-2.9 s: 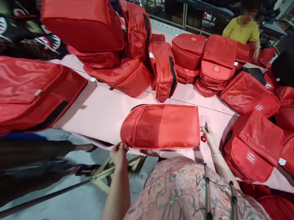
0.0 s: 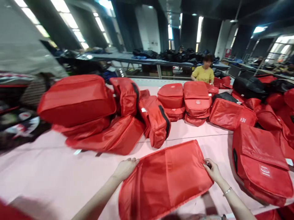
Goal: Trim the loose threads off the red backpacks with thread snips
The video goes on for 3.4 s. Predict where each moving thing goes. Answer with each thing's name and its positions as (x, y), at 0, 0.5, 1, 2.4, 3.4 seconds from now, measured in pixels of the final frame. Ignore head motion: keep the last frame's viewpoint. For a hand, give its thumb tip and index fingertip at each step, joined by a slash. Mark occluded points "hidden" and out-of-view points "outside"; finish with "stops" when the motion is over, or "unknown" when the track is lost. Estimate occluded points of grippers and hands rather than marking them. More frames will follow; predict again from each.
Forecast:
red backpack: (165, 179) (173, 170) (171, 172) (151, 152) (163, 171)
black thread snips: (208, 164) (213, 166) (213, 164) (221, 146) (203, 150)
left hand: (133, 166)/(137, 167) (145, 160)/(146, 159) (153, 171)/(156, 170) (112, 201)/(104, 199) (132, 215)/(131, 213)
right hand: (205, 166)/(204, 163) (208, 165)/(210, 164) (208, 164)/(209, 163) (210, 148)/(213, 149) (199, 153)/(200, 150)

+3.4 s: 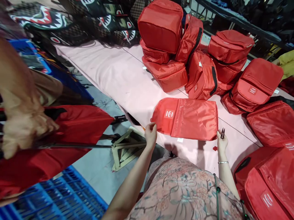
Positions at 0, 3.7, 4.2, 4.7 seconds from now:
red backpack: (185, 119) hidden (156, 95) (156, 95)
red backpack: (267, 185) (283, 185) (247, 155) (228, 144)
black thread snips: (223, 133) (240, 181) (212, 127) (271, 173)
right hand: (218, 132)/(219, 130) (244, 186)/(244, 181) (214, 131)/(213, 127) (269, 168)/(266, 171)

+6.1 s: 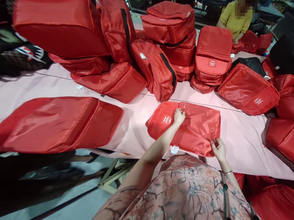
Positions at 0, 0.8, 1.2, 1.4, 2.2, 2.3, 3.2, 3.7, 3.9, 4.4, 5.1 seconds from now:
red backpack: (185, 127) (187, 126) (194, 127) stops
black thread snips: (215, 143) (219, 140) (210, 122) (187, 122) (184, 125) (184, 124) (188, 121) (186, 123) (185, 125) (185, 124) (185, 121)
left hand: (183, 111)/(182, 109) (184, 122)/(184, 118) (177, 122)/(178, 121) (179, 121)/(179, 122) (179, 121)/(179, 124) (179, 121)/(179, 123) (180, 124)/(179, 125) (178, 121)/(179, 121) (174, 120)/(176, 118) (174, 124)/(176, 121) (174, 124)/(177, 121)
right hand: (212, 141)/(215, 145) (215, 138)/(217, 140) (207, 123)/(208, 121) (188, 123)/(188, 122) (184, 126)/(186, 126) (184, 127)/(187, 126) (188, 123)/(189, 122) (186, 125)/(188, 125) (185, 127)/(187, 125) (186, 126)/(187, 124) (187, 122)/(187, 120)

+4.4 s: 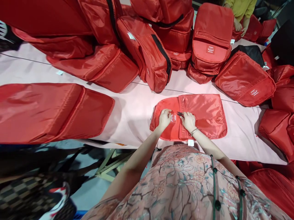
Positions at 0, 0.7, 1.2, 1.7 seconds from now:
black thread snips: (180, 114) (180, 112) (179, 111) (189, 103)
right hand: (181, 116)/(182, 114) (182, 113)/(182, 110) (181, 112)/(180, 110) (182, 101)/(180, 108)

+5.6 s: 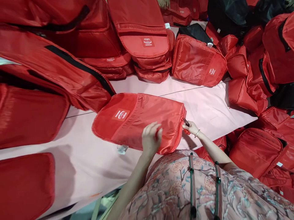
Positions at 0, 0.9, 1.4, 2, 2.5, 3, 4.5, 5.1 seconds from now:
black thread snips: hidden (188, 124) (186, 122) (186, 122) (186, 123) (189, 120) (189, 123) (181, 121)
left hand: (162, 130)/(162, 126) (180, 125)/(181, 122) (180, 126)/(182, 123) (182, 128)/(184, 124) (182, 128)/(184, 125) (181, 122)/(182, 118) (144, 154)/(143, 155) (119, 159)/(122, 152)

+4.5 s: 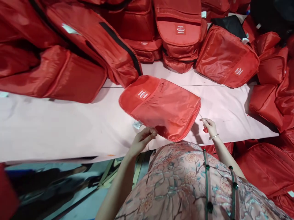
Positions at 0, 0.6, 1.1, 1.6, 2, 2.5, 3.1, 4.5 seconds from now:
red backpack: (161, 108) (159, 110) (161, 110) (161, 116) (156, 114) (143, 109) (133, 109) (134, 107)
black thread snips: (202, 119) (195, 114) (203, 106) (204, 96) (204, 89) (199, 102) (197, 108) (180, 109)
left hand: (156, 134)/(155, 135) (135, 132)/(138, 127) unknown
right hand: (203, 119)/(200, 120) (195, 115)/(193, 118) (199, 105)/(199, 108) (196, 97)/(200, 96) (196, 92)/(198, 87) (190, 103)/(192, 100) (193, 109)/(190, 105) (179, 111)/(182, 110)

